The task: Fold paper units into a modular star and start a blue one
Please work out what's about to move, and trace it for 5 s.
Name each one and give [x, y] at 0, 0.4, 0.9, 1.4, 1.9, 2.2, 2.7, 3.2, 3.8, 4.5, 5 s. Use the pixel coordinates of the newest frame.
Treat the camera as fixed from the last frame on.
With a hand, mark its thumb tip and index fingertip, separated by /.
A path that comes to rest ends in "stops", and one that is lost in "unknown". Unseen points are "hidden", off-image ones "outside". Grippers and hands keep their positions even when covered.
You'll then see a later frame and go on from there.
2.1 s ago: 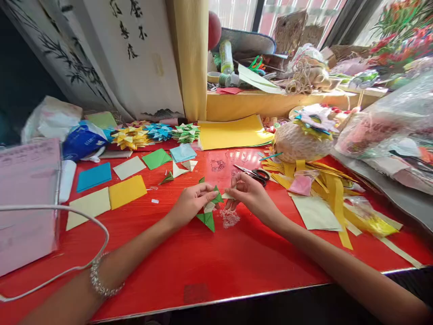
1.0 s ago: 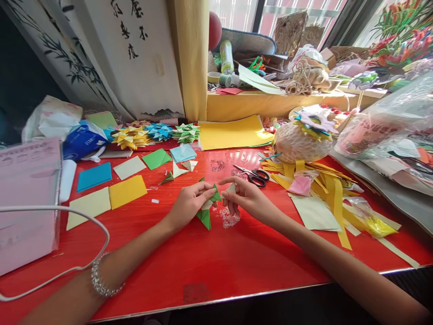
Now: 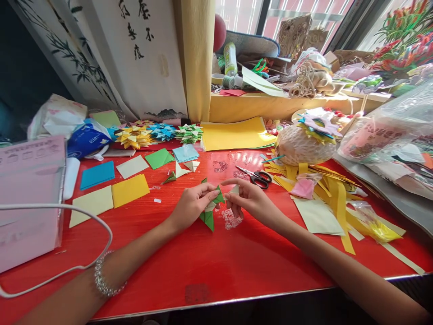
left hand: [221, 192]/[221, 198] [221, 191]/[223, 200] [220, 192]/[221, 199] [220, 192]/[222, 182] [218, 194]/[225, 193] [217, 195]/[224, 195] stops
right hand: [228, 195]/[222, 186] [228, 199]/[219, 188] [228, 197]/[220, 185] [227, 194]/[223, 183] [229, 193]/[233, 203] [229, 194]/[233, 204] [227, 193]/[233, 206] [226, 195]/[234, 206] [227, 197]/[232, 205] [229, 200]/[233, 208] [227, 197]/[231, 205]

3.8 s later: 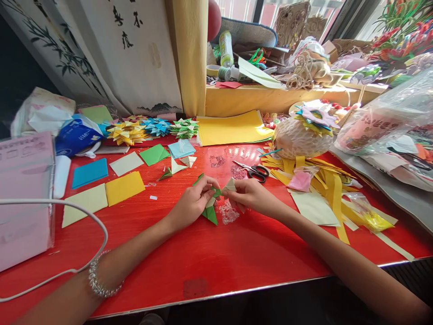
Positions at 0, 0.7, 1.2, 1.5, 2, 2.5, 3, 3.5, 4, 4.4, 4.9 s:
left hand: [217, 190]/[219, 189] [219, 193]/[220, 191] [218, 191]/[218, 190] [217, 190]/[215, 189] [218, 192]/[215, 192] [220, 193]/[212, 188] [221, 191]/[210, 189] [218, 188]/[208, 186] [218, 187]/[211, 179] [219, 188]/[218, 196] [222, 193]/[220, 204]
right hand: [224, 192]/[230, 200] [226, 195]/[230, 204] [224, 192]/[228, 200] [226, 187]/[232, 207] [225, 185]/[240, 203] [226, 187]/[240, 199] [225, 188]/[238, 201] [228, 182]/[236, 195] [226, 185]/[233, 195] [226, 187]/[230, 199] [223, 190]/[231, 202]

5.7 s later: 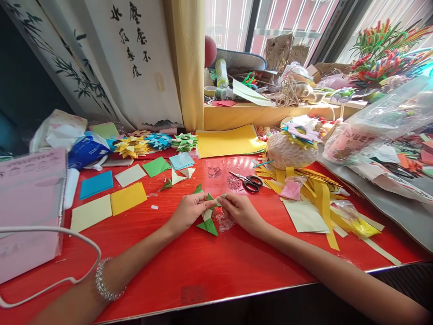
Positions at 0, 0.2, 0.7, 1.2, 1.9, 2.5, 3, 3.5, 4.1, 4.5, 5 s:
green and cream modular star assembly: [207, 215] [206, 218] [207, 228] [205, 219] [204, 223] [205, 235] [204, 237] [202, 213] [197, 204] stops
cream folded paper unit: [219, 201] [218, 202] [224, 214] [219, 203] [221, 209] [226, 220] [225, 221] [216, 199] [205, 187] [206, 187] [208, 190]
cream folded paper unit: [191, 172] [191, 172] [191, 172] [203, 167] [222, 176] [199, 175] stops
green folded paper unit: [198, 190] [198, 190] [198, 190] [198, 190] [198, 190] [198, 190] [192, 197] [205, 179] [215, 188] [221, 185] [218, 189]
left hand: [217, 202]/[211, 210] [219, 205]/[217, 210] [224, 213]/[219, 219] [220, 204]/[217, 205] [219, 208]/[220, 206] [222, 218]/[226, 216] [222, 219]/[227, 217] [213, 197]/[214, 194] [204, 188]/[203, 183] [206, 189]/[205, 184] [207, 188]/[207, 187]
right hand: [218, 199]/[226, 212] [218, 199]/[224, 212] [191, 172]/[189, 166] [200, 170]/[205, 173] [217, 178]/[218, 166] [210, 175]/[203, 164] [199, 202]/[192, 201] [206, 181]/[209, 186] [216, 192]/[210, 175] [227, 186]/[219, 185] [222, 188]/[216, 187]

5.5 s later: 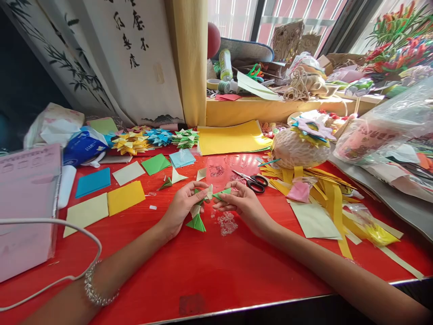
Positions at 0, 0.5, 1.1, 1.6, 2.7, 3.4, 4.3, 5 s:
green and cream modular star assembly: [196, 210] [196, 211] [196, 213] [198, 214] [201, 219] [199, 217] [200, 216] [204, 223]
cream folded paper unit: [209, 192] [209, 194] [211, 195] [211, 196] [212, 199] [208, 197] [209, 198] [209, 201]
green folded paper unit: [223, 193] [222, 195] [224, 197] [224, 196] [224, 198] [220, 197] [220, 198] [217, 202]
left hand: [209, 189]/[208, 188] [209, 190]/[209, 188] [211, 193]/[209, 190] [213, 194]/[210, 191] [213, 197]/[212, 193] [210, 194]/[207, 191] [211, 194]/[211, 189] [213, 203]/[213, 202]
right hand: [222, 194]/[227, 190] [221, 195]/[220, 196] [220, 197]/[218, 200] [220, 197]/[220, 198] [219, 201]/[220, 200] [219, 198]/[222, 209] [218, 198]/[223, 209] [192, 180]/[185, 166]

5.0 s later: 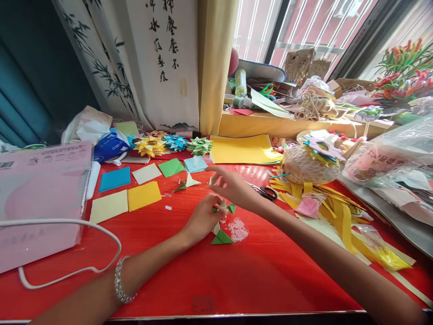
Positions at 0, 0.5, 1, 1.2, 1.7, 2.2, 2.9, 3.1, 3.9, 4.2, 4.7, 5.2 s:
green and cream modular star assembly: [218, 227] [217, 224] [217, 219] [218, 222] [215, 223] [213, 222] [213, 222] [213, 223] [215, 216] stops
cream folded paper unit: [223, 207] [221, 204] [220, 200] [223, 203] [221, 204] [218, 202] [219, 202] [219, 203] [214, 198] hidden hidden hidden
cream folded paper unit: [215, 181] [215, 181] [215, 181] [215, 181] [208, 182] hidden hidden hidden [239, 196] stops
green folded paper unit: [231, 209] [231, 204] [230, 199] [232, 203] [230, 204] [228, 203] [229, 205] [229, 206] [224, 196] stops
green folded paper unit: [181, 186] [197, 170] [240, 195] [241, 189] [251, 166] [251, 166] [248, 166] [216, 180] [198, 191] stops
left hand: [227, 209]/[227, 208] [227, 208]/[224, 209] [228, 203]/[219, 205] [230, 205]/[218, 206] [229, 205]/[218, 206] [226, 202]/[220, 199] [227, 204]/[222, 199] [229, 204]/[225, 199] [226, 201]/[223, 195] [224, 197]/[223, 198] stops
right hand: [210, 186]/[204, 172] [199, 172]/[200, 175] [244, 196]/[242, 188] [240, 193]/[236, 186] [210, 192]/[203, 179] [217, 191]/[217, 189] [250, 163]/[251, 165] [224, 171]/[225, 166] [238, 201]/[232, 198] [237, 207]/[229, 191] [236, 200]/[236, 205] [240, 197]/[236, 197]

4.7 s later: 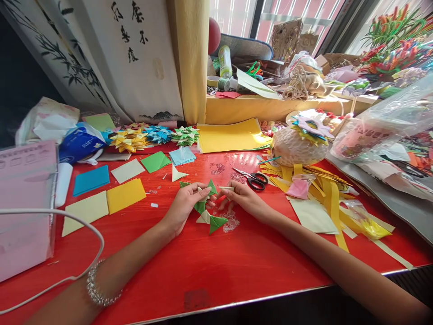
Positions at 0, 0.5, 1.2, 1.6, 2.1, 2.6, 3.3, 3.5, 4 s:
right hand: [224, 190]/[225, 195] [228, 187]/[225, 186] [227, 190]/[228, 183] [227, 186]/[231, 206] [226, 191]/[238, 211] [225, 191]/[245, 211] [225, 193]/[236, 210] stops

